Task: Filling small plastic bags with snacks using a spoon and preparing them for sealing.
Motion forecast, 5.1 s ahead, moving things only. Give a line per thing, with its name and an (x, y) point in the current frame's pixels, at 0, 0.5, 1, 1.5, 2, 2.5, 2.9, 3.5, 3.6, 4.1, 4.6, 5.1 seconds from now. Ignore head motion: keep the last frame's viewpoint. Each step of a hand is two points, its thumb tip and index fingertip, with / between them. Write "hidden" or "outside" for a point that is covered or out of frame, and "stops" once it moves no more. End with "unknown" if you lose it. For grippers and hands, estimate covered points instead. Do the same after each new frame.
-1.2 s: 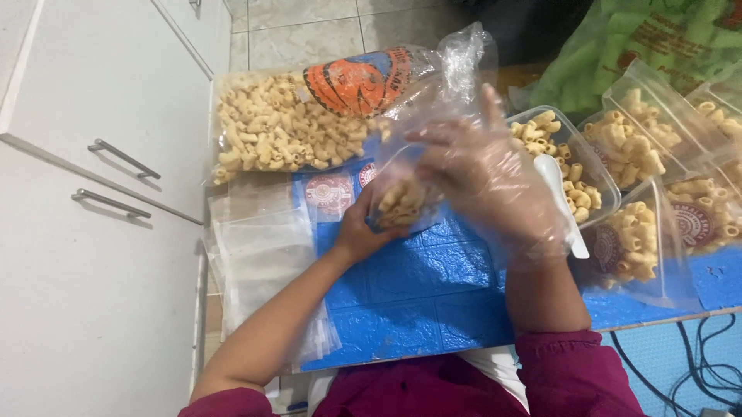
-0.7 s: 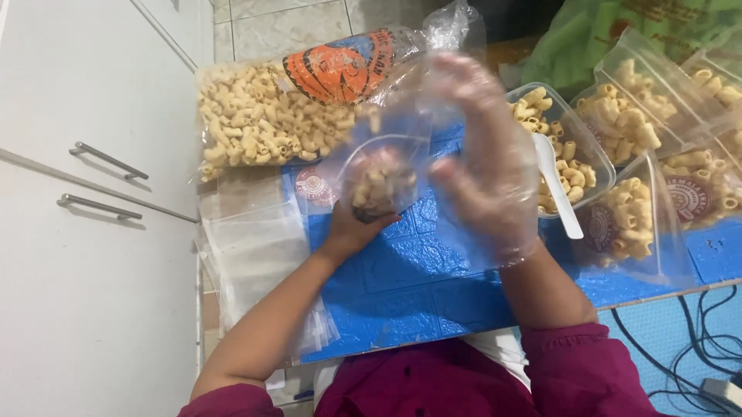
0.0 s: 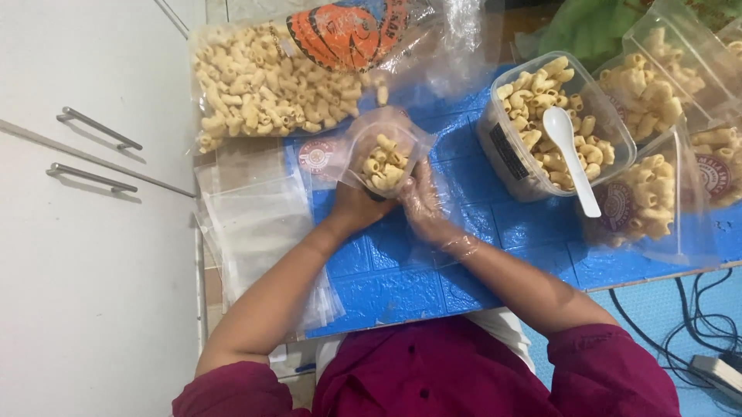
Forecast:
small clear zip bag of snacks: (385, 156) (386, 143) (396, 145) (401, 148) (403, 151) (405, 152) (410, 150) (410, 148) (408, 147) (408, 153) (406, 145) (404, 145)
white plastic spoon: (570, 158) (570, 158) (570, 158) (584, 169) (639, 177) (563, 170) (571, 176) (621, 153) (628, 147) (491, 142) (553, 151) (591, 157)
left hand: (414, 194)/(377, 145) (413, 187)/(378, 155) (414, 194)/(380, 157) (407, 199)/(373, 153) (406, 199)/(378, 153) (407, 201)/(364, 145) (409, 205)/(355, 148) (410, 200)/(356, 147) (409, 199)/(356, 147) (413, 200)/(363, 149) (409, 198)/(356, 145) (408, 198)/(353, 145)
right hand: (404, 177)/(412, 139) (425, 183)/(445, 140) (540, 224)/(588, 200) (602, 199)/(599, 205) (665, 195)/(657, 198) (579, 174)/(576, 181) (600, 197)/(588, 202) (669, 236)/(668, 211) (691, 234)/(697, 210) (555, 165)/(543, 166) unknown

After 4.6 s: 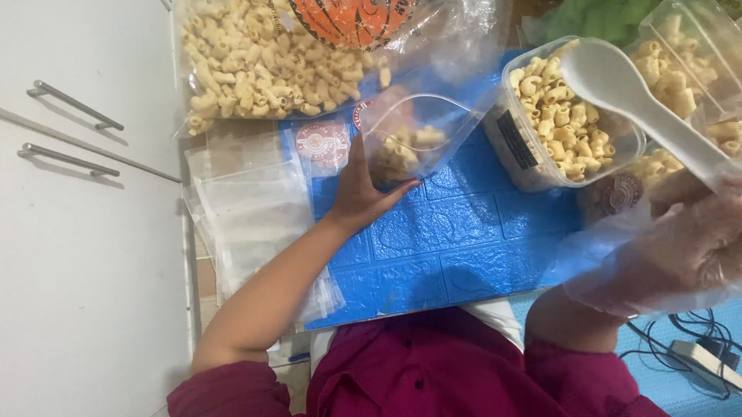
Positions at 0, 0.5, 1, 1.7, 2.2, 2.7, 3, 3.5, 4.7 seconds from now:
white plastic spoon: (577, 145) (606, 151) (582, 157) (635, 145) (468, 142) (643, 142) (609, 154) (587, 149) (479, 136)

